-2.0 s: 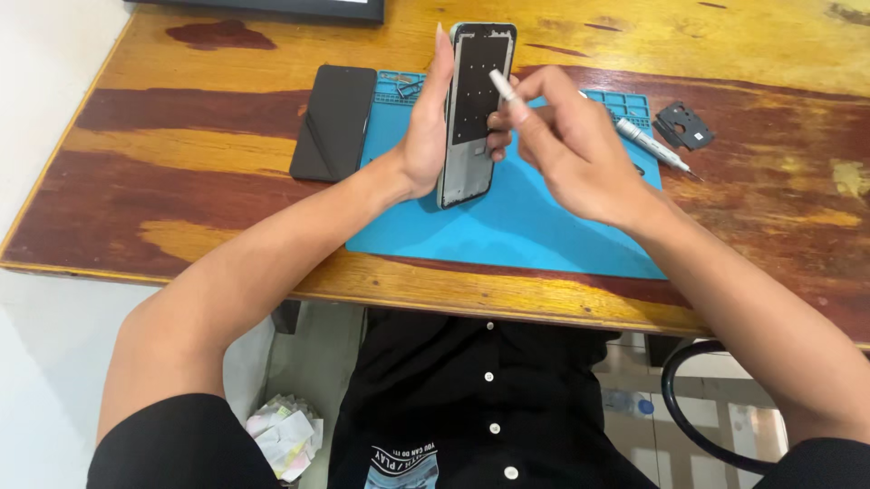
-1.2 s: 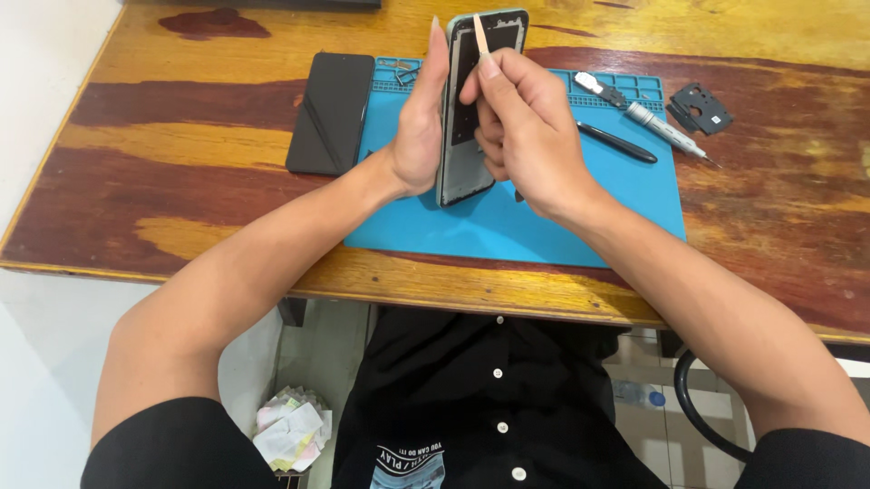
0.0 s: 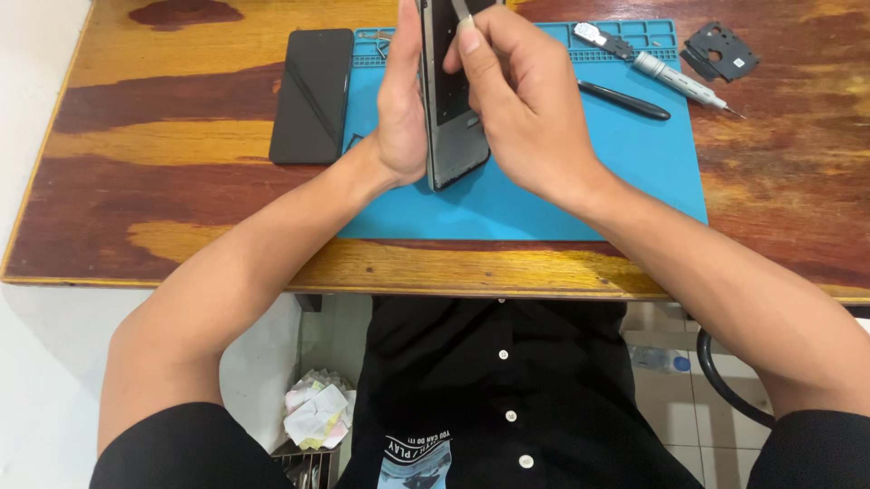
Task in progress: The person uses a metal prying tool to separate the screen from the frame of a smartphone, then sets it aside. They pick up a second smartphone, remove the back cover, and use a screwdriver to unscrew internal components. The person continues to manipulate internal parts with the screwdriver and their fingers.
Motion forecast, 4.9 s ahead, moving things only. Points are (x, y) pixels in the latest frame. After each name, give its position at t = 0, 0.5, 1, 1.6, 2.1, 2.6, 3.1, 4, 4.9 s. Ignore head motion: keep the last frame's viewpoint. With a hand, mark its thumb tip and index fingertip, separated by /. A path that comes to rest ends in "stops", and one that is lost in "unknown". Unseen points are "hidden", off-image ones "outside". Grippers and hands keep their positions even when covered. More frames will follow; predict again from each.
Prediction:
smartphone frame without screen: (454, 84) (457, 85) (458, 86) (453, 93) (453, 94) (454, 97) (448, 95) (456, 98) (450, 110)
metal prying tool: (464, 14) (485, 12) (465, 26) (473, 25) (472, 28) (474, 36) (468, 40) (456, 28) (450, 40)
left hand: (402, 9)/(464, 66) (403, 12)/(480, 66) (399, 8)/(482, 59) (407, 21)/(484, 72) (412, 24)/(486, 86) (410, 24)/(493, 70) (406, 24)/(488, 93) (400, 13)/(455, 104) (401, 6)/(470, 105)
right hand: (464, 37)/(456, 71) (488, 24)/(478, 38) (487, 34)/(474, 52) (472, 48)/(478, 53) (471, 50)/(473, 56) (475, 55)/(492, 5) (461, 58)/(473, 6) (463, 45)/(453, 9) (463, 54)/(445, 27)

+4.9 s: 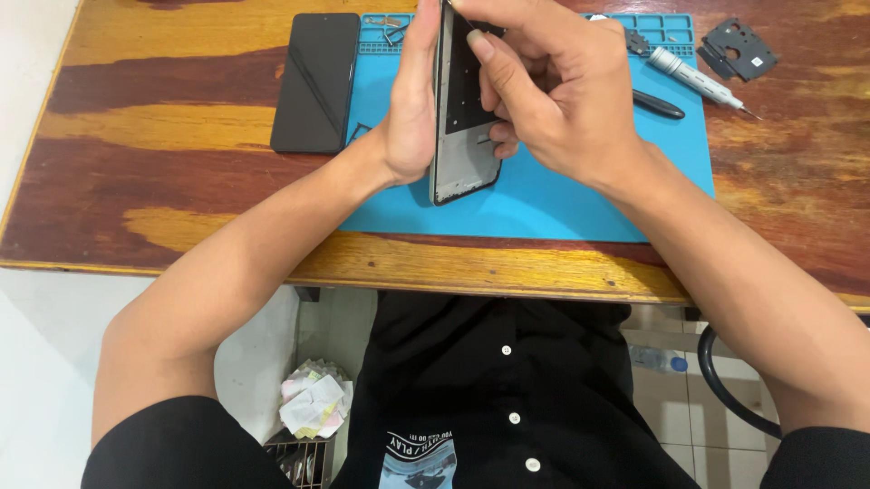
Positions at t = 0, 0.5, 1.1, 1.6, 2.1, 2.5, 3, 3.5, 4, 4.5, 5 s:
smartphone frame without screen: (465, 101) (467, 99) (461, 102) (460, 100) (458, 98) (451, 99) (445, 85) (448, 82) (457, 85) (453, 88) (452, 90)
metal prying tool: (469, 26) (466, 37) (460, 57) (456, 65) (450, 70) (443, 86) (432, 86) (427, 101) (427, 119) (419, 147) (421, 172)
left hand: outside/(486, 96) outside/(481, 109) outside/(491, 118) (399, 1)/(497, 108) outside/(479, 110) (398, 3)/(501, 62) (407, 15)/(488, 93) (404, 7)/(499, 70) (408, 4)/(496, 71) (424, 21)/(475, 97) (423, 22)/(472, 99)
right hand: (482, 41)/(464, 11) (481, 55)/(463, 30) (476, 67)/(452, 47) (470, 75)/(446, 60) (465, 77)/(443, 61) (452, 90)/(436, 75) (446, 97)/(469, 108) (447, 115)/(461, 121) (446, 139)/(448, 136) (438, 162)/(440, 159) (443, 187)/(442, 183)

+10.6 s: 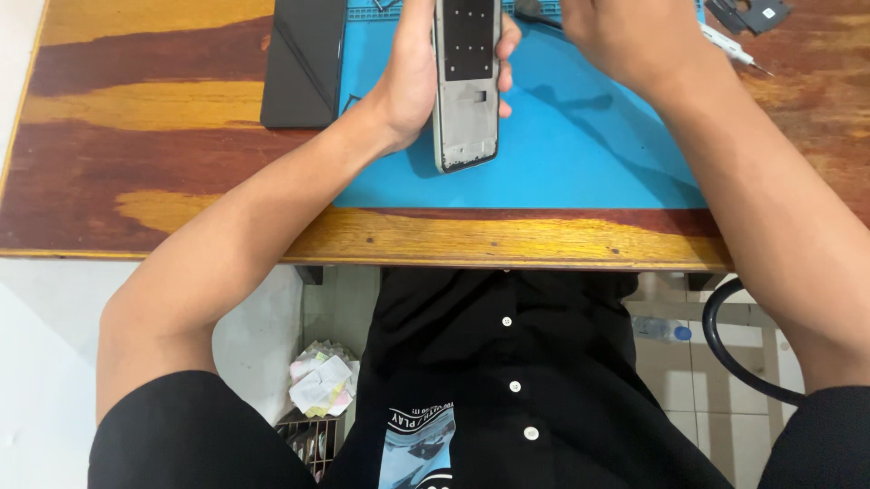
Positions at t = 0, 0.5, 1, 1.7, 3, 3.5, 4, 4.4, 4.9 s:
smartphone frame without screen: (468, 65) (483, 48) (487, 74) (482, 59) (472, 63) (473, 63) (482, 70) (490, 76) (480, 83)
metal prying tool: hidden hidden hidden (560, 22) (513, 70) (512, 120) (516, 138) (533, 119) (522, 123)
left hand: outside/(497, 49) outside/(523, 1) outside/(518, 7) outside outside/(495, 18) (470, 3)/(487, 46) (475, 13)/(485, 51) (480, 17)/(486, 52) (470, 21)/(471, 60)

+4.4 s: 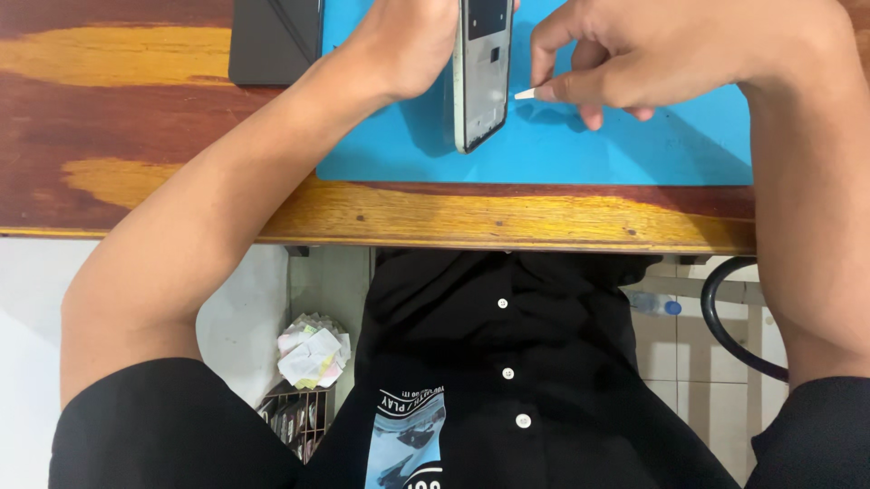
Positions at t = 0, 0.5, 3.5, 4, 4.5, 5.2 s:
smartphone frame without screen: (484, 43) (473, 52) (474, 59) (468, 29) (439, 20) (435, 30)
left hand: outside/(480, 16) outside/(463, 25) outside outside outside outside

